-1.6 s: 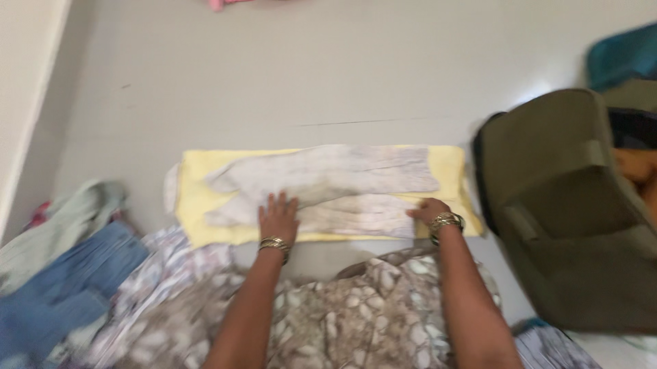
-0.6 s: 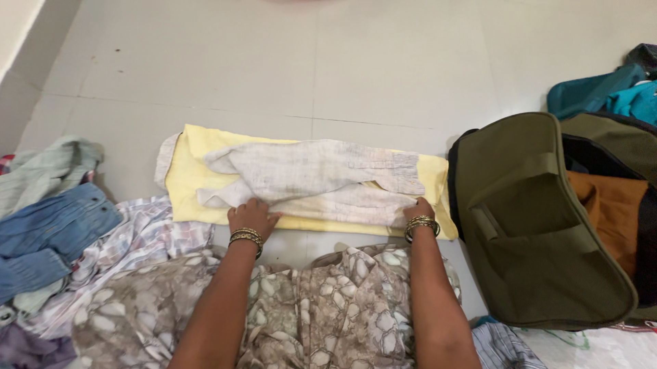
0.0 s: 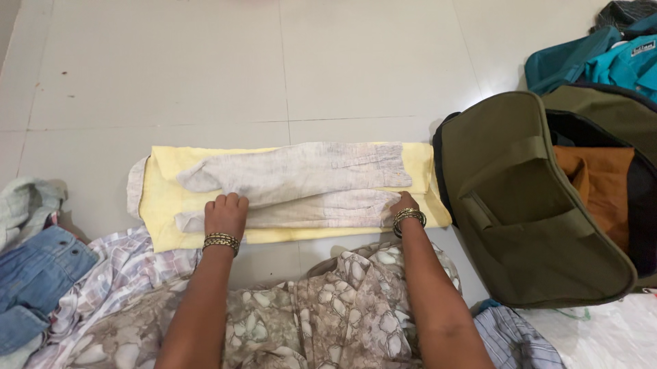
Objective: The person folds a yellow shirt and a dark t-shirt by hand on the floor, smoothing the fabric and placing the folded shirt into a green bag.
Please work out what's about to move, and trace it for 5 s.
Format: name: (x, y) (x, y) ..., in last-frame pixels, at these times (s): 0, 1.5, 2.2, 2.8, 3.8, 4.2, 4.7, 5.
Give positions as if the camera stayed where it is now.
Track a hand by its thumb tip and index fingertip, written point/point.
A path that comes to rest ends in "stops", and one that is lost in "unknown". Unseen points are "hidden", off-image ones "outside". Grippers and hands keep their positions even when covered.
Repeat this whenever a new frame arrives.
yellow shirt with grey sleeves: (293, 193) (300, 193) (311, 189) (301, 189) (310, 191) (304, 190) stops
left hand: (240, 211)/(243, 207) (261, 185)/(237, 166) (241, 170)/(216, 153) (235, 171)/(216, 153) (222, 169)/(189, 148) (257, 181)/(246, 164) (272, 182)/(265, 160) (295, 200)/(285, 176)
right hand: (393, 207)/(401, 194) (294, 185)/(305, 164) (277, 166)/(292, 146) (247, 180)/(252, 159) (241, 165)/(249, 144) (250, 185)/(252, 166) (310, 171)/(321, 152) (352, 176)/(361, 156)

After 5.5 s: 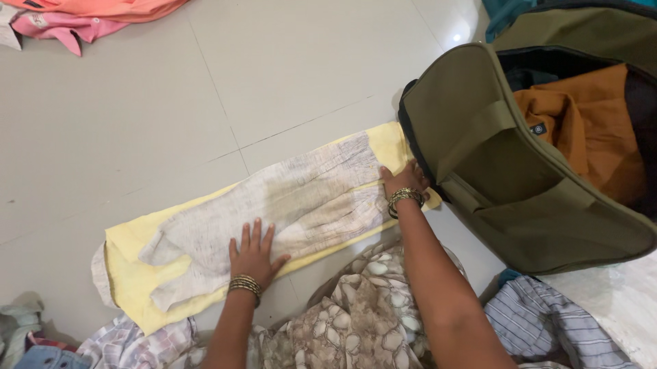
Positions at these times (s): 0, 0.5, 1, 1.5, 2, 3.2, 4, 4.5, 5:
yellow shirt with grey sleeves: (269, 217) (261, 222) (231, 227) (225, 222) (220, 227) (221, 243) (211, 242) stops
left hand: (287, 254)/(269, 224) (284, 254)/(267, 224) (218, 222)/(245, 215) (254, 226)/(243, 215) (249, 243)/(234, 233) (264, 178)/(257, 166) (241, 161)/(241, 155) (242, 194)/(221, 176) (268, 266)/(255, 240)
right hand: (381, 171)/(416, 160) (370, 177)/(382, 164) (300, 188)/(315, 164) (335, 209)/(345, 189) (321, 210)/(333, 192) (305, 159)/(309, 149) (309, 166)/(310, 152) (288, 187)/(294, 163) (292, 258)/(288, 230)

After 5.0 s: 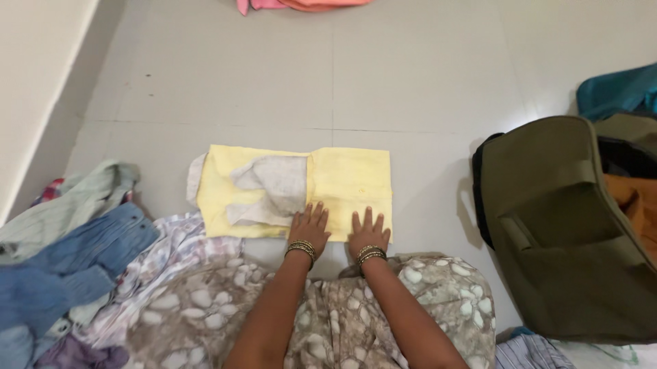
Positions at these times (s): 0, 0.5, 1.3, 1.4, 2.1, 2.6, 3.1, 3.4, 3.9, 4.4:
yellow shirt with grey sleeves: (298, 193) (304, 186) (303, 186) (308, 185) (301, 185) (307, 184) (302, 182) (308, 182) (306, 184) (296, 184)
left hand: (330, 232)/(327, 208) (325, 248)/(322, 223) (329, 246)/(326, 221) (333, 245)/(329, 220) (337, 215)/(334, 211) (345, 216)/(337, 191) (343, 220)/(340, 195) (341, 221)/(328, 193) (360, 178)/(354, 159) (324, 185)/(308, 160)
right hand: (350, 235)/(354, 213) (364, 238)/(357, 212) (354, 236)/(363, 210) (357, 238)/(368, 211) (358, 200)/(358, 194) (352, 208)/(364, 191) (345, 218)/(347, 196) (362, 207)/(382, 190) (361, 172)/(369, 156) (361, 178)/(383, 166)

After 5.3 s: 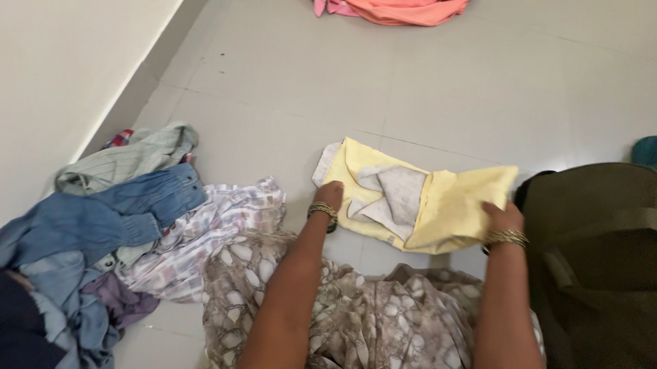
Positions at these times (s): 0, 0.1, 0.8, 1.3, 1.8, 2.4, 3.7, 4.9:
yellow shirt with grey sleeves: (411, 200) (414, 203) (392, 190) (405, 204) (403, 205) (412, 212) (402, 215) (399, 217)
left hand: (340, 186)/(341, 187) (339, 181)/(340, 181) (372, 230)/(370, 227) (358, 200)/(342, 181) (353, 191)/(341, 186) (373, 231)/(357, 225) (364, 191)/(357, 185) (377, 192)/(376, 189)
right hand: (483, 201)/(488, 196) (470, 191)/(477, 185) (398, 247)/(409, 234) (410, 241)/(424, 243) (405, 245)/(409, 249) (442, 237)/(444, 241) (447, 208)/(451, 205) (404, 221)/(409, 206)

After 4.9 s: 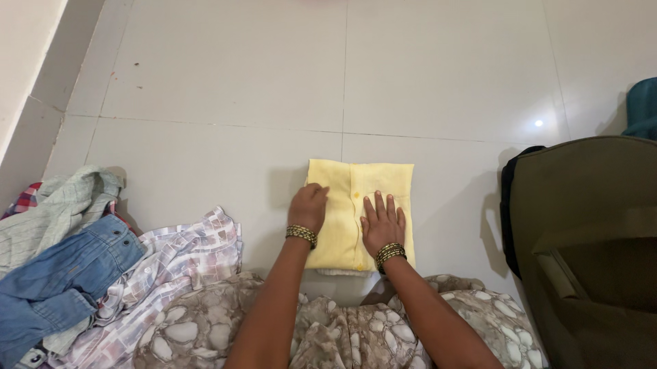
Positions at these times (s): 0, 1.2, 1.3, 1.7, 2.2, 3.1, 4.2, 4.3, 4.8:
left hand: (326, 195)/(325, 189) (357, 190)/(350, 163) (357, 197)/(350, 172) (347, 198)/(333, 172) (337, 206)/(325, 180) (325, 219)/(305, 197) (356, 211)/(347, 187) (352, 208)/(335, 184) (359, 182)/(343, 161)
right hand: (364, 218)/(367, 198) (355, 181)/(362, 162) (349, 188)/(356, 169) (356, 191)/(371, 170) (391, 207)/(408, 186) (386, 215)/(403, 199) (354, 202)/(360, 185) (357, 202)/(368, 184) (361, 177)/(369, 156)

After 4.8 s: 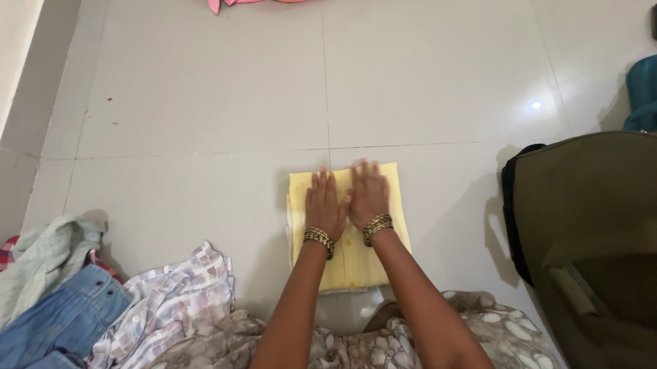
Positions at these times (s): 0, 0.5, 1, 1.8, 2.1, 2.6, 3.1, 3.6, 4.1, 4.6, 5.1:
yellow shirt with grey sleeves: (347, 227) (347, 230) (344, 225) (349, 238) (354, 233) (352, 232) (346, 227) (340, 224) (350, 224) (356, 231) (362, 277)
left hand: (347, 196)/(328, 173) (341, 200)/(320, 176) (320, 219)/(300, 195) (328, 269)/(305, 244) (355, 282)/(344, 251) (323, 266)/(301, 243) (326, 251)/(305, 228) (330, 219)/(304, 199) (314, 239)/(278, 221) (313, 245)/(297, 239) (289, 255)/(276, 220)
right hand: (349, 188)/(356, 165) (348, 194)/(367, 169) (383, 212)/(404, 189) (389, 257)/(407, 230) (357, 279)/(354, 249) (379, 263)/(397, 236) (362, 242)/(376, 219) (363, 215)/(376, 196) (392, 225)/(417, 210) (393, 243)/(395, 235) (432, 272)/(411, 247)

